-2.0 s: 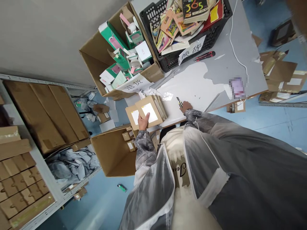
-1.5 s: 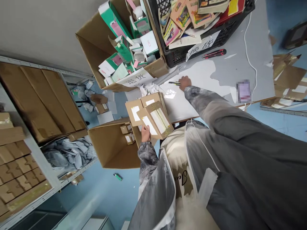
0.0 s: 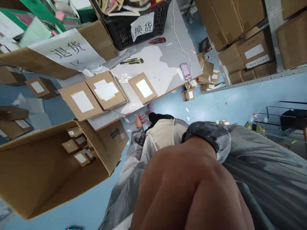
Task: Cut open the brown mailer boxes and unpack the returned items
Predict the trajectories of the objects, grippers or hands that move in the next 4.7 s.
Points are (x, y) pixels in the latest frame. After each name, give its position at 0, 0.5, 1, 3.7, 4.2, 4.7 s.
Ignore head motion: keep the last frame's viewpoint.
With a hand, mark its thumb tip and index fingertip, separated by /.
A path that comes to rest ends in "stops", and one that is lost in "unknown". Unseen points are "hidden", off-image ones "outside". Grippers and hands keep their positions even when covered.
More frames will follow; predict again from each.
small brown taped mailer box: (143, 88) (143, 88) (138, 89) (152, 84) (154, 89) (151, 85)
left hand: (137, 109)/(140, 112) (137, 107)/(143, 107) (141, 91)/(129, 96) (147, 83)/(144, 86) (151, 95)/(141, 88) (148, 89)/(138, 84)

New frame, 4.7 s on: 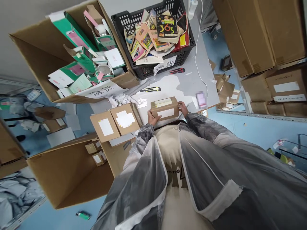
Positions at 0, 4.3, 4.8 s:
yellow and black utility knife: (151, 89) (168, 108) (166, 112)
left hand: (162, 114)/(153, 108) (171, 109)/(169, 107) (168, 115)/(164, 110)

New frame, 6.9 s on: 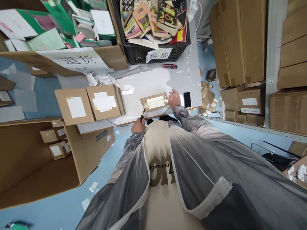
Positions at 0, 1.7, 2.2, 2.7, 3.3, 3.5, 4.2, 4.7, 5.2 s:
small brown taped mailer box: (154, 102) (152, 104) (160, 92) (161, 91) (161, 90) (161, 91) (160, 91) (164, 93) (164, 93)
yellow and black utility knife: (142, 116) (142, 120) (150, 117) (150, 106) (150, 99) (150, 98) (153, 107) (144, 106) (147, 98)
left hand: (143, 119)/(141, 121) (144, 121)/(144, 124) (152, 118)/(152, 119) (150, 107)/(152, 110) (150, 101)/(151, 104) (150, 100)/(151, 104) (154, 109)/(154, 113) (147, 112)/(142, 109) (151, 100)/(144, 94)
right hand: (168, 98)/(168, 93) (155, 106)/(152, 95) (159, 95)/(161, 97) (160, 94)/(157, 89) (159, 96)/(154, 86) (159, 98)/(153, 86) (158, 95)/(154, 87) (163, 93)/(162, 83) (165, 91)/(165, 86)

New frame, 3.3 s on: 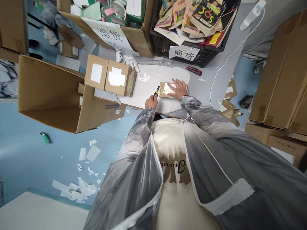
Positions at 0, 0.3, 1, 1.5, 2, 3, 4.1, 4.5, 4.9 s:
small brown taped mailer box: (172, 90) (172, 91) (171, 91) (174, 95) (174, 95) (178, 99) (177, 98) (177, 98) (175, 98)
yellow and black utility knife: (156, 94) (157, 92) (156, 103) (150, 98) (152, 92) (147, 103) stops
left hand: (156, 95)/(156, 100) (156, 95)/(156, 99) (156, 105)/(155, 109) (150, 105)/(149, 100) (157, 95)/(155, 88) (174, 100)/(180, 93) (172, 99)/(181, 100) (173, 95)/(180, 97) (174, 93)/(182, 94)
right hand: (167, 95)/(167, 84) (167, 97)/(166, 84) (167, 95)/(167, 85) (173, 94)/(177, 84) (175, 94)/(179, 88) (177, 98)/(189, 98) unknown

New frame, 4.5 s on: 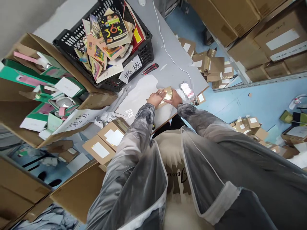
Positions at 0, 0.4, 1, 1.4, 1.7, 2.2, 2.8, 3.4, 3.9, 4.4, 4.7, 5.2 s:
small brown taped mailer box: (166, 96) (163, 98) (170, 97) (166, 97) (166, 99) (167, 99) (162, 106) (164, 111) (169, 116) (162, 93) (157, 88) (150, 85)
yellow and black utility knife: (153, 127) (153, 127) (153, 127) (153, 127) (153, 127) (153, 127) (153, 127) (153, 127) (149, 117) (150, 118) (158, 113) (145, 106)
left hand: (160, 99)/(166, 93) (159, 96)/(165, 90) (168, 98)/(172, 90) (169, 97)/(171, 90) (167, 98)/(170, 91) (166, 98)/(169, 92) (160, 108)/(161, 99) (169, 112)/(171, 105) (151, 118)/(146, 120) (153, 120)/(153, 119) (160, 114)/(155, 113) (150, 107)/(144, 105)
right hand: (162, 99)/(169, 89) (164, 95)/(171, 89) (167, 100)/(172, 91) (168, 97)/(170, 93) (169, 96)/(169, 91) (166, 98)/(169, 93) (164, 107)/(164, 94) (169, 108)/(160, 100) (175, 115)/(164, 110) (166, 92)/(170, 80) (162, 98)/(154, 86) (147, 93)/(141, 92)

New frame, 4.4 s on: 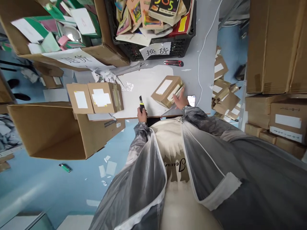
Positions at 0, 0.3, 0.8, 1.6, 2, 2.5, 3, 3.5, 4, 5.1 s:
small brown taped mailer box: (167, 91) (166, 84) (162, 77) (163, 78) (163, 79) (162, 78) (163, 81) (161, 81) (162, 80) (165, 83)
yellow and black utility knife: (141, 105) (149, 106) (138, 92) (140, 90) (144, 93) (141, 90) (150, 81) (149, 84) (147, 88) (143, 92)
left hand: (144, 108)/(145, 107) (153, 108)/(150, 104) (149, 95)/(145, 90) (153, 98)/(150, 92) (153, 99)/(151, 94) (148, 96)/(148, 89) (152, 89)/(152, 85) (146, 92)/(147, 89) (146, 94)/(147, 91) (144, 97)/(142, 91)
right hand: (171, 93)/(182, 86) (164, 96)/(165, 81) (155, 82)/(151, 77) (155, 83)/(152, 75) (154, 84)/(151, 73) (157, 87)/(153, 72) (163, 84)/(162, 70) (162, 85)/(161, 70) (160, 81)/(163, 69) (159, 76)/(167, 74)

